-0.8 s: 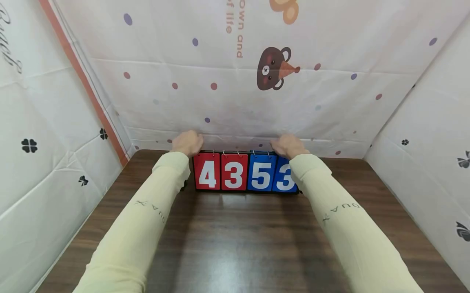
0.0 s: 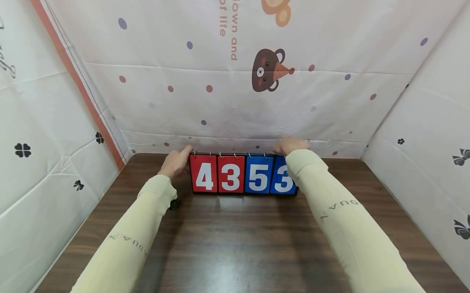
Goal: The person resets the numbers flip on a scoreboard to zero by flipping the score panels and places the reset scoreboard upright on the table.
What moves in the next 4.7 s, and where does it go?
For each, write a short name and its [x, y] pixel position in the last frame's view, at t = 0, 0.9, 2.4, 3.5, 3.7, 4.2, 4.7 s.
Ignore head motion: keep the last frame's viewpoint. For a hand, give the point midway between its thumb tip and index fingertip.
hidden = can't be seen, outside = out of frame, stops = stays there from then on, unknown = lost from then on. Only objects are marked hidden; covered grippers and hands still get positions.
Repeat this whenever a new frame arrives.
blue flip card (2 front, 3 back): hidden hidden hidden [277, 142] [277, 141] [281, 137] [286, 132]
right hand: [285, 153] [285, 153] [283, 152] [289, 139] [290, 138] [298, 131] [303, 131]

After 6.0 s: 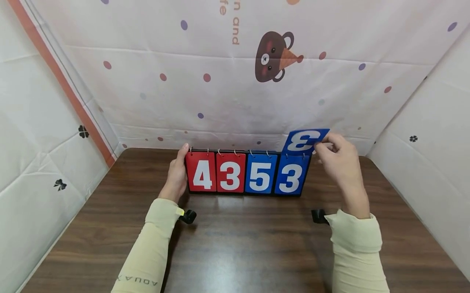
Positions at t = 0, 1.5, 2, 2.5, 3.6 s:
blue flip card (2 front, 3 back): [304, 142] [293, 180] [291, 177] stops
right hand: [319, 142] [310, 170] [308, 172] [308, 171] [312, 150]

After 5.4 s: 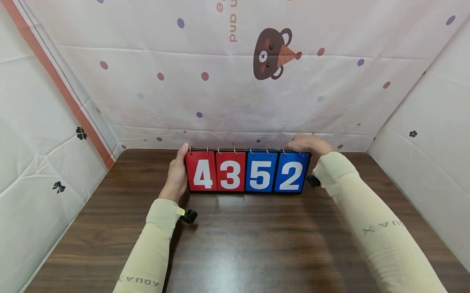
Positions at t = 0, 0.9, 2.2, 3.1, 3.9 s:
blue flip card (1 front, 2 back): hidden [283, 147] [279, 141] [283, 131] [291, 124]
right hand: [289, 148] [289, 145] [293, 138] [296, 126] [305, 118]

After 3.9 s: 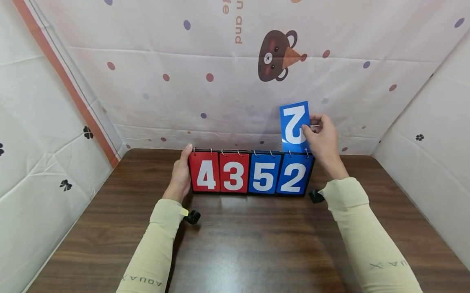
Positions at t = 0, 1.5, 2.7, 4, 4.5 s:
blue flip card (1 front, 2 back): [295, 125] [305, 131] [304, 143] [297, 171] [297, 173]
right hand: [310, 120] [319, 125] [315, 140] [306, 188] [306, 193]

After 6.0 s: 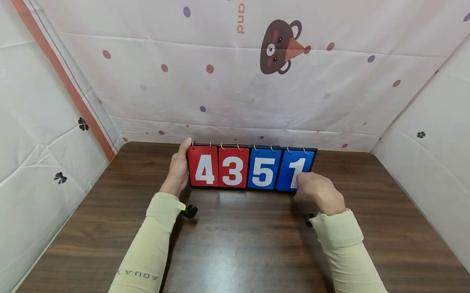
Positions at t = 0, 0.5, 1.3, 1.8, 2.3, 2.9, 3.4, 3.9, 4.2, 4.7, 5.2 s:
blue flip card (0 front, 1 back): hidden hidden hidden hidden hidden hidden [288, 146] [294, 134] [298, 127] [303, 121] [308, 121]
right hand: [303, 199] [303, 177] [294, 135] [290, 145] [289, 145] [289, 148] [295, 140] [306, 124] [313, 115] [322, 103] [326, 101]

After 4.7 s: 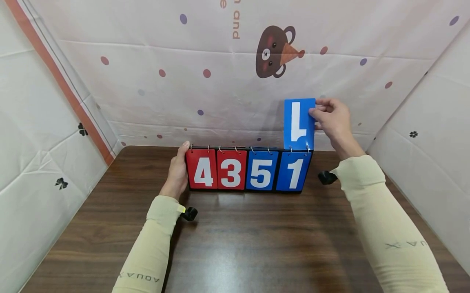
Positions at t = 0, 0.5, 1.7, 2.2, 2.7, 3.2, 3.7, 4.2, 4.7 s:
blue flip card (0 front, 1 back): [299, 123] [303, 122] [309, 139] [306, 156] [301, 169] [302, 172] [301, 174] [296, 173] [293, 172]
right hand: [316, 105] [320, 103] [319, 132] [308, 158] [302, 184] [303, 188] [308, 191] [305, 191] [301, 194]

